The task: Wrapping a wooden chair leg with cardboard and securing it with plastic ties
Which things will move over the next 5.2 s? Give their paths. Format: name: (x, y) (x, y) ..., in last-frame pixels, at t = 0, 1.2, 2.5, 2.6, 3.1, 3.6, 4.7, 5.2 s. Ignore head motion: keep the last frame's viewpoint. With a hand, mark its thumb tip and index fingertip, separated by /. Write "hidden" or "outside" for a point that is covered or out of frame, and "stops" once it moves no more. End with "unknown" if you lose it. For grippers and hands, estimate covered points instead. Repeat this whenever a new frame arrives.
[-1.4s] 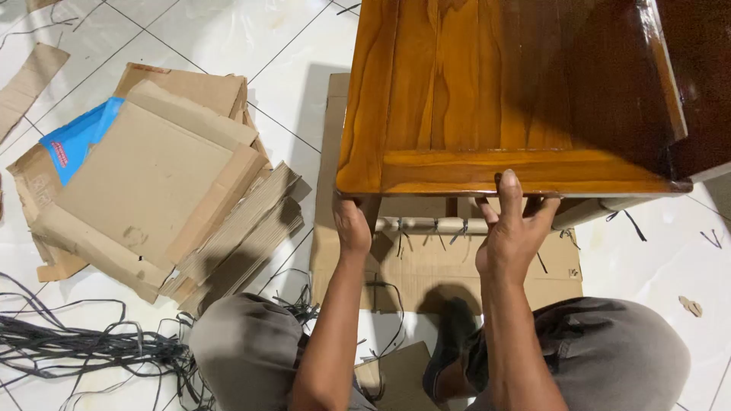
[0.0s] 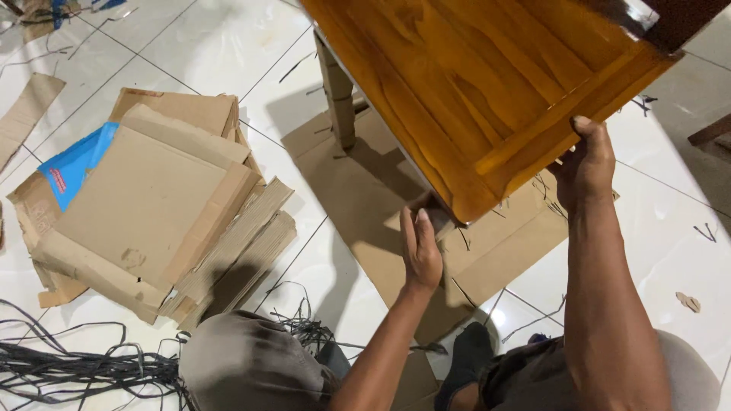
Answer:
varnished wooden chair: (485, 86) (465, 86) stops
folded cardboard strip: (249, 265) (249, 265) (249, 265) (249, 265) (244, 256) (279, 257) (394, 294) (407, 295)
left hand: (421, 217)/(430, 208) (395, 251)/(397, 258) (286, 278)/(281, 273) (271, 279)/(262, 279) (255, 272)/(262, 268) (275, 277)/(276, 271) (388, 249)/(384, 266) (398, 261)/(393, 272)
right hand: (586, 125)/(569, 115) (441, 260)/(428, 273) (351, 329)/(348, 302) (351, 331)/(348, 301) (352, 331)/(348, 301) (360, 280)/(365, 266) (413, 280)/(404, 251) (428, 285)/(404, 250)

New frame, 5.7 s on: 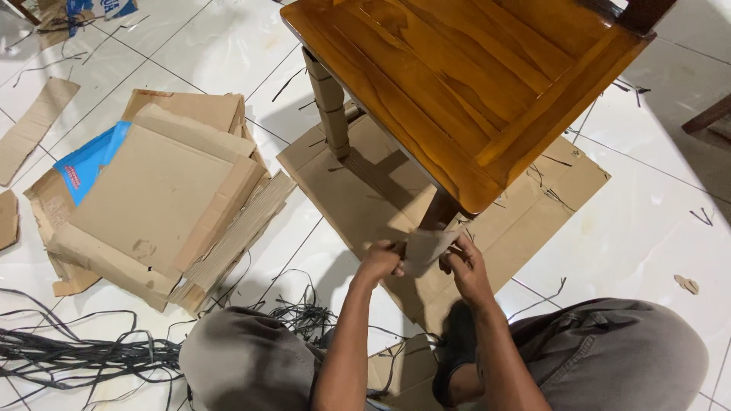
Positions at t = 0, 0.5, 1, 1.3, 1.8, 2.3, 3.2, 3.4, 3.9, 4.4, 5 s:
folded cardboard strip: (423, 251) (439, 233) (439, 226) (442, 222) (444, 218) (443, 217) (437, 232) (435, 231) (424, 235) stops
left hand: (404, 247)/(401, 253) (427, 233)/(418, 222) (451, 233)/(428, 205) (457, 230)/(434, 199) (461, 229)/(445, 205) (457, 226)/(444, 208) (454, 249)/(422, 211) (448, 251)/(418, 215) (388, 253)/(382, 246) (336, 288)/(330, 283) (318, 310)/(317, 308)
right hand: (446, 257)/(439, 244) (456, 246)/(452, 236) (451, 239)/(455, 226) (447, 250)/(456, 221) (441, 237)/(454, 221) (444, 237)/(456, 224) (428, 253)/(454, 233) (429, 253)/(458, 232) (397, 296)/(401, 296) (362, 314)/(371, 310) (356, 319)/(361, 312)

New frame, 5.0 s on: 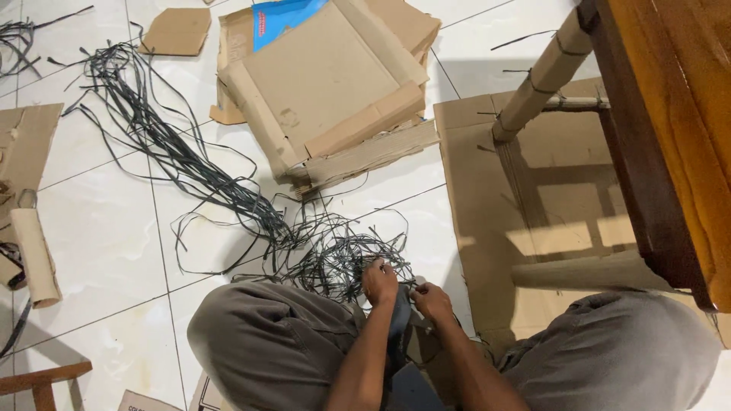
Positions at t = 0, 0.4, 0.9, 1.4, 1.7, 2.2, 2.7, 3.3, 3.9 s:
black plastic tie: (400, 280) (412, 259) (457, 252) (470, 273) (496, 275) (584, 295) (629, 294) (612, 291) (578, 273)
left hand: (385, 264)/(384, 261) (409, 230)/(401, 226) (456, 261)/(449, 252) (471, 283)/(469, 278) (485, 250)/(485, 236) (595, 293)/(569, 226) (616, 293)/(591, 244) (603, 308)/(596, 248) (574, 296)/(588, 243)
right hand: (413, 293)/(418, 289) (424, 266)/(422, 269) (462, 242)/(458, 241) (479, 255)/(480, 251) (494, 276)/(491, 283) (589, 302)/(582, 311) (642, 291)/(636, 296) (570, 283)/(594, 284) (567, 275)/(597, 262)

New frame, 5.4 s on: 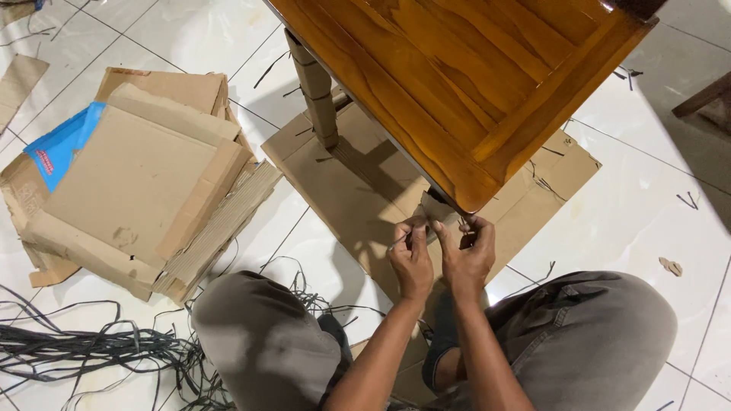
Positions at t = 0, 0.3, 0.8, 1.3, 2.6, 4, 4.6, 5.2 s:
left hand: (420, 221)/(425, 226) (429, 225)/(431, 232) (431, 229)/(431, 230) (434, 238)/(433, 233) (423, 257)/(424, 255) (425, 217)/(426, 216) (427, 227)/(427, 225) (419, 222)/(417, 225)
right hand: (435, 221)/(464, 222) (446, 228)/(445, 232) (437, 243)/(431, 243) (427, 250)/(424, 260) (431, 233)/(428, 236) (434, 224)/(434, 230) (434, 228)/(435, 227) (441, 229)/(442, 227)

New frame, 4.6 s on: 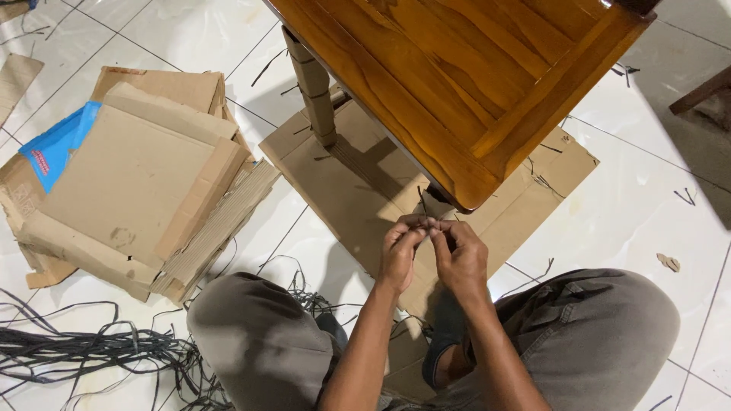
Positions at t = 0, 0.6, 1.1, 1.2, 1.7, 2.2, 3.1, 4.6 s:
left hand: (427, 229)/(427, 226) (419, 223)/(416, 227) (413, 207)/(416, 213) (411, 209)/(414, 215) (412, 208)/(413, 213) (423, 222)/(422, 230) (428, 221)/(424, 226) (427, 223)/(430, 228)
right hand: (434, 230)/(435, 229) (441, 230)/(442, 229) (447, 224)/(448, 226) (447, 226)/(445, 228) (447, 225)/(444, 226) (449, 226)/(446, 222) (433, 229)/(431, 227) (442, 226)/(439, 228)

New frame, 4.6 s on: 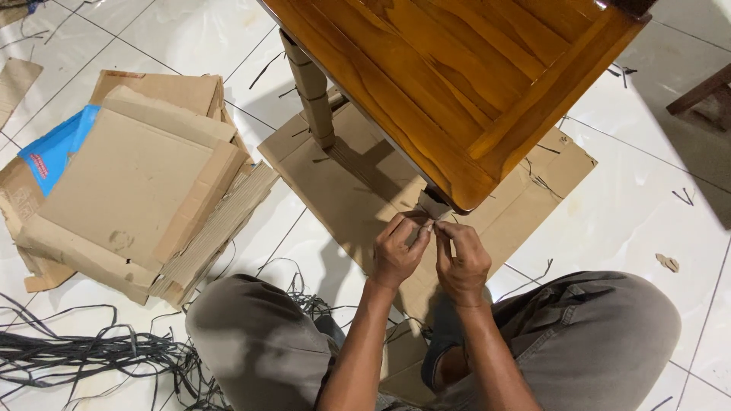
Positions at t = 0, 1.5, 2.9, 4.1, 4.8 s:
black plastic tie: (434, 221) (438, 219) (429, 203) stops
left hand: (426, 223)/(429, 228) (416, 212)/(417, 211) (431, 229)/(425, 234) (334, 273)/(333, 272) (277, 320)/(271, 325)
right hand: (441, 226)/(438, 228) (453, 227)/(449, 233) (430, 248)/(426, 256) (346, 289)/(345, 295) (323, 306)/(330, 305)

